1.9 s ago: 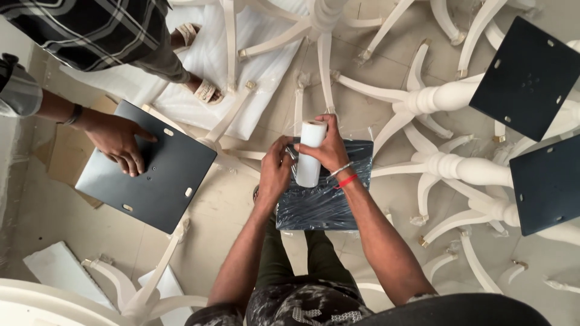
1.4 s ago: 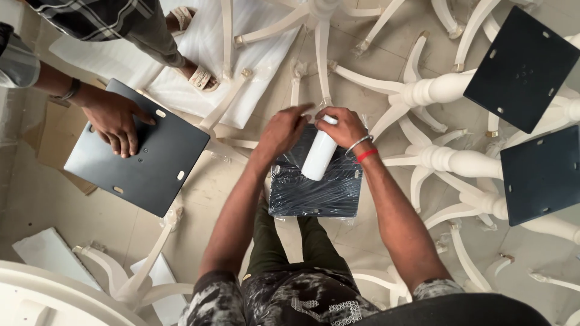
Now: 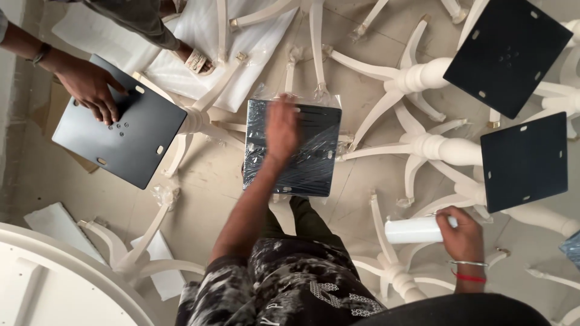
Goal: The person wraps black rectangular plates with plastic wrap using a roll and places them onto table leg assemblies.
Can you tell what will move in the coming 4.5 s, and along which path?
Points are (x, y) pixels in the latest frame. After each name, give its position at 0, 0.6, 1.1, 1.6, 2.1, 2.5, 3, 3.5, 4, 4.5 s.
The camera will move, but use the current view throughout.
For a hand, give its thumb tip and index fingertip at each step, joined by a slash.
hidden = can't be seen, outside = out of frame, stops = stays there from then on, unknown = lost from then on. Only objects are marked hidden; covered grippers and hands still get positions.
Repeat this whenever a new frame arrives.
white roll of plastic wrap: (419, 230) (395, 264) (394, 264) (391, 265) (389, 271) (362, 270) (302, 278) (292, 268) (279, 279) (257, 281)
left hand: (301, 111)/(293, 94) (332, 104)/(309, 118) (346, 111)/(339, 104) (334, 191)/(340, 171) (274, 181)/(297, 169) (249, 191)/(259, 170) (295, 206)/(297, 200) outside outside (257, 280)/(251, 259)
right hand: (442, 215)/(439, 212) (411, 248)/(410, 249) (411, 250)/(410, 251) (406, 248)/(405, 249) (403, 256)/(403, 257) (376, 259)/(377, 256) (315, 263)/(317, 261) (298, 256)/(301, 254) (278, 263)/(282, 257) (253, 275)/(253, 267)

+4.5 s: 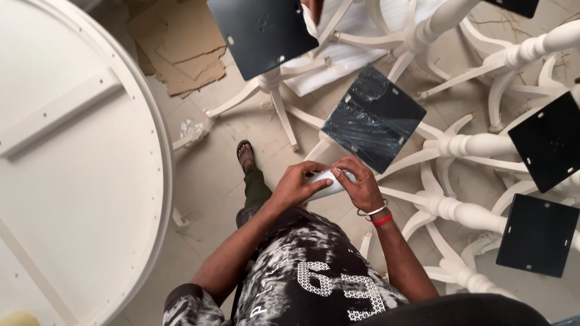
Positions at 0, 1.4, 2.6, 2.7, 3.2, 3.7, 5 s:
white roll of plastic wrap: (327, 184) (324, 153) (352, 260) (355, 261) (340, 277) (342, 291) (321, 291)
left hand: (330, 182)/(325, 167) (317, 119)/(315, 113) (365, 224)/(354, 221) (362, 221)/(351, 220) (394, 287)/(388, 298) outside (245, 177)/(238, 178)
right hand: (333, 172)/(333, 169) (308, 150)/(321, 144) (361, 257)/(361, 245) (364, 259)/(363, 246) (359, 273)/(357, 267) (358, 275)/(356, 271) (327, 278)/(330, 279)

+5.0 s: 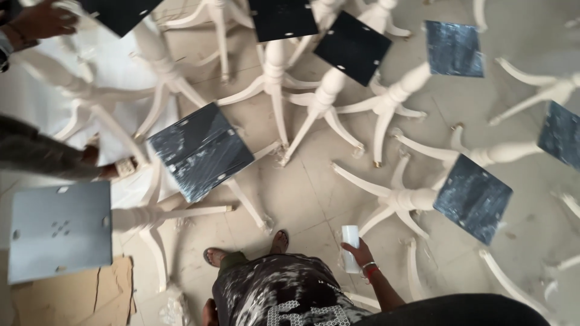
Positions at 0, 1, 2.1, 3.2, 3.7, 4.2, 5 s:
white roll of plastic wrap: (351, 249) (356, 262) (327, 218) outside (464, 206) outside (357, 156)
left hand: (221, 287)/(221, 294) (225, 215)/(226, 221) (202, 206)/(205, 197) (251, 177)/(249, 179) unknown
right hand: (339, 241)/(346, 234) (346, 252)/(354, 249) (309, 216)/(322, 212) (394, 324)/outside (455, 206)/(477, 192) (539, 48)/outside (341, 161)/(343, 147)

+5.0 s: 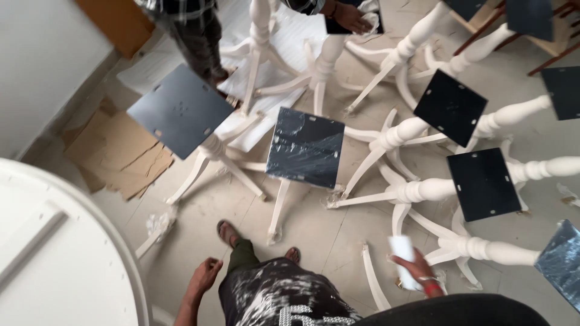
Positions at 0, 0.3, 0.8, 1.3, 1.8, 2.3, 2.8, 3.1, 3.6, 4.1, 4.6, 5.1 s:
white roll of plastic wrap: (405, 263) (384, 105) (228, 168) (196, 160) (217, 132) (213, 126) (200, 115) (185, 98) (184, 83) (183, 84) (197, 94) (216, 113)
left hand: (221, 257)/(215, 259) (189, 221)/(184, 217) (170, 203)/(178, 197) (166, 162)/(187, 165) (189, 119)/(192, 125) (187, 96)/(185, 103) (161, 67)/(159, 72) (155, 60)/(155, 68) (170, 70)/(174, 83) (152, 63)/(159, 69) (178, 80)/(184, 89) (175, 73)/(181, 81)
right hand: (389, 253)/(398, 244) (387, 128)/(409, 110) (220, 169)/(229, 155) (188, 157)/(193, 154) (211, 126)/(215, 128) (205, 121)/(213, 116) (189, 111)/(203, 109) (191, 91)/(194, 95) (176, 73)/(188, 81) (174, 75)/(191, 82) (184, 85)/(203, 91) (200, 107)/(224, 108)

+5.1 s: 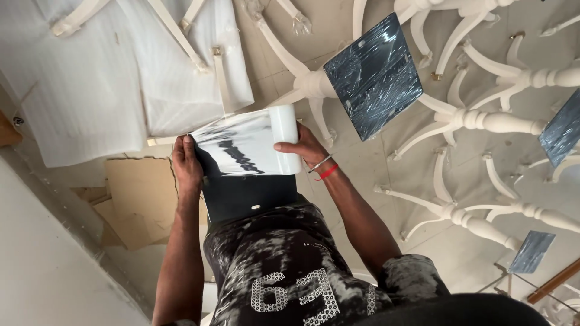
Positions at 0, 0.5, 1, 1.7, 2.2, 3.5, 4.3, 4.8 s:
white roll of plastic wrap: (285, 139) (303, 140) (316, 125) (278, 115) (258, 118) (236, 112) (206, 125) (165, 146)
left hand: (187, 137)/(197, 137) (187, 139)/(197, 141) (183, 140)/(198, 141) (194, 144)/(207, 143) (215, 135)/(224, 130) (234, 129)/(238, 116) (211, 128)/(214, 123) (171, 142)/(180, 136)
right hand: (275, 153)/(275, 121) (303, 142)/(298, 116) (322, 110)/(310, 113) (287, 107)/(279, 114) (271, 120)/(265, 125) (184, 168)/(192, 160) (185, 165)/(199, 158) (184, 164)/(198, 159)

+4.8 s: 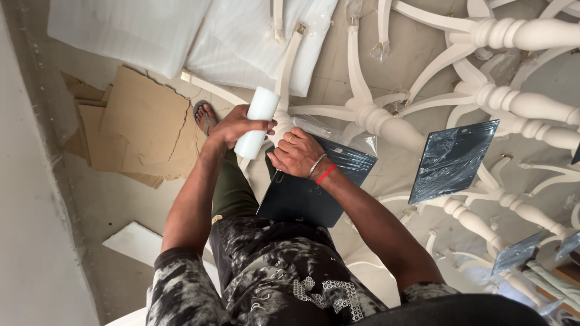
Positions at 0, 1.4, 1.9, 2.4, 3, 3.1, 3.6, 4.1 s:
white roll of plastic wrap: (256, 123) (324, 181) (329, 188) (334, 187) (349, 210) (353, 213) (361, 224) (366, 209)
left hand: (271, 127)/(271, 119) (316, 191)/(309, 153) (370, 152)/(360, 150) (305, 110)/(289, 120) (317, 125)/(302, 136) (319, 126)/(303, 136) (318, 125)/(300, 138) (323, 127)/(299, 139)
right hand: (270, 154)/(284, 155) (320, 180)/(316, 168) (322, 185)/(326, 170) (335, 190)/(332, 168) (345, 212)/(349, 185) (351, 212)/(353, 187) (366, 217)/(365, 204) (385, 200)/(367, 201)

